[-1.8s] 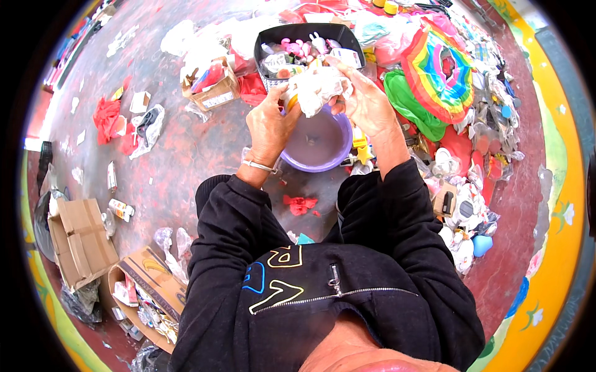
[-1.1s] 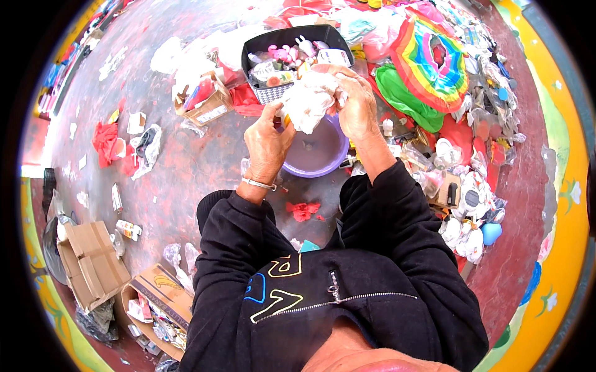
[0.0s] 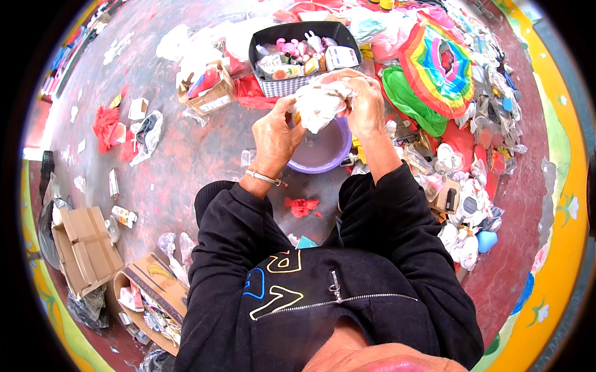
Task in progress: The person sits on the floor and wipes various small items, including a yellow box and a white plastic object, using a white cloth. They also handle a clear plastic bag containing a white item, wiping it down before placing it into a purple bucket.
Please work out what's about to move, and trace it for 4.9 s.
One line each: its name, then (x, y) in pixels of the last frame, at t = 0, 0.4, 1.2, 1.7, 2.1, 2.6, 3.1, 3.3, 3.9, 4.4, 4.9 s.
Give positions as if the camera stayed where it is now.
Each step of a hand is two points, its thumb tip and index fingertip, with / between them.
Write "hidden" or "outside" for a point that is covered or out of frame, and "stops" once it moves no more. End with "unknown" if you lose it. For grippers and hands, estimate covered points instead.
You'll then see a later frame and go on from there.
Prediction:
white cloth: (320, 103) (320, 100) (319, 105) (317, 103) (319, 104) (317, 106) (315, 110) (315, 108) (312, 107) stops
right hand: (348, 78)/(325, 83) (347, 76)/(322, 68) (346, 77)/(318, 79) (341, 79)/(314, 75) (344, 80)/(315, 69) (341, 71)/(315, 83) (335, 84)/(311, 87) (333, 79)/(311, 77) (332, 75)/(309, 80) (330, 81)/(308, 86) (330, 82)/(309, 90)

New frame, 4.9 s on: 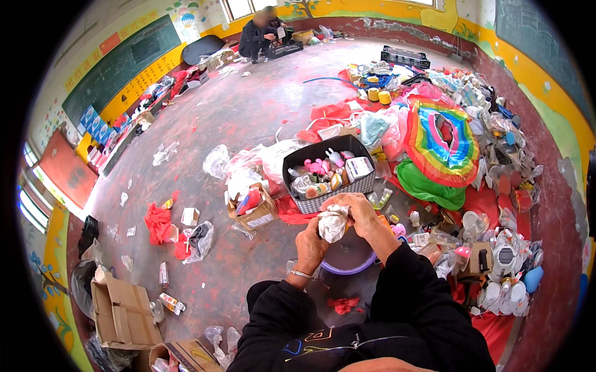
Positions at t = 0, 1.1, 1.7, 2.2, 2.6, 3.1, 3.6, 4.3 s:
white cloth: (332, 223) (325, 213) (327, 209) (338, 203) (336, 201) (332, 217) (324, 221) (337, 222)
small yellow and white heart-shaped box: hidden hidden (312, 218) (313, 213) (324, 223) (303, 210) (306, 211) (315, 219)
left hand: (331, 229)/(324, 218) (321, 221)/(314, 207) (314, 213)/(310, 207) (302, 211)/(315, 207) (310, 219)/(326, 218) (291, 212)/(304, 206) (298, 215)/(309, 208) (312, 214)/(316, 209)
right hand: (341, 199)/(328, 207) (324, 213)/(330, 199) (328, 209)/(331, 198) (335, 206)/(336, 194) (332, 203)/(337, 192) (324, 207)/(325, 210) (317, 216)/(319, 208) (328, 215)/(328, 215)

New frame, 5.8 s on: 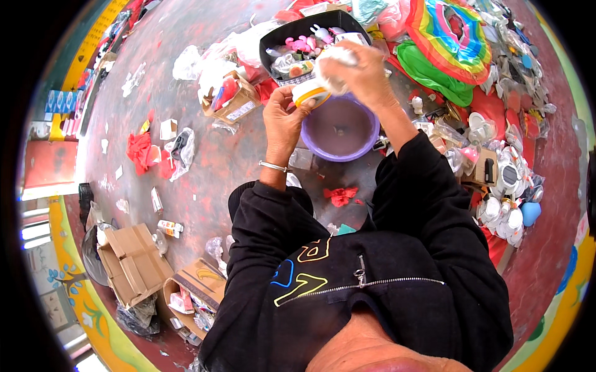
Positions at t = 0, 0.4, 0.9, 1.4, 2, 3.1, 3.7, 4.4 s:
white cloth: (333, 67) (347, 61) (299, 99) (306, 113) (304, 124) (349, 55) (340, 62) (309, 95)
small yellow and white heart-shaped box: (310, 93) (283, 85) (288, 89) (289, 87) (275, 91) (288, 92) (299, 93) (309, 113)
left hand: (312, 100)/(300, 88) (273, 90)/(284, 82) (278, 94)/(295, 84) (279, 94)/(293, 84) (252, 95)/(274, 81) (269, 86)/(289, 72) (280, 87)/(298, 73) (296, 96)/(315, 90)
right hand: (324, 63)/(328, 56) (339, 52)/(342, 51) (300, 101)/(302, 89) (292, 101)/(308, 96) (294, 118)/(295, 104) (364, 42)/(358, 42) (334, 54)/(338, 53) (310, 86)/(313, 74)

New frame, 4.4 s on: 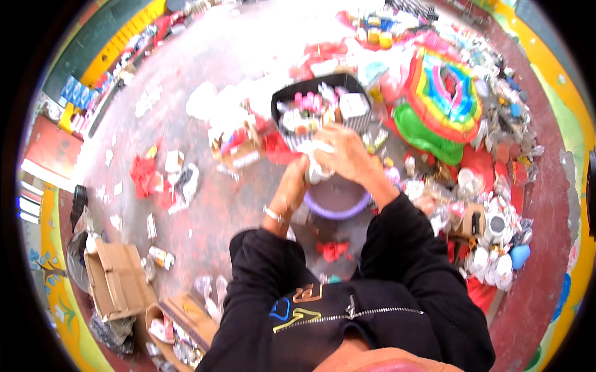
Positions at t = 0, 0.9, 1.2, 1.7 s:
white cloth: (318, 156) (325, 154) (329, 165) (314, 180)
small yellow and white heart-shaped box: (315, 171) (304, 161) (291, 157) (300, 151)
left hand: (306, 155)/(322, 151) (289, 148)/(310, 145) (275, 148)/(295, 141) (280, 150)/(297, 137)
right hand: (320, 148)/(323, 137) (317, 149)/(323, 143) (315, 152)/(323, 145) (299, 170)/(310, 137)

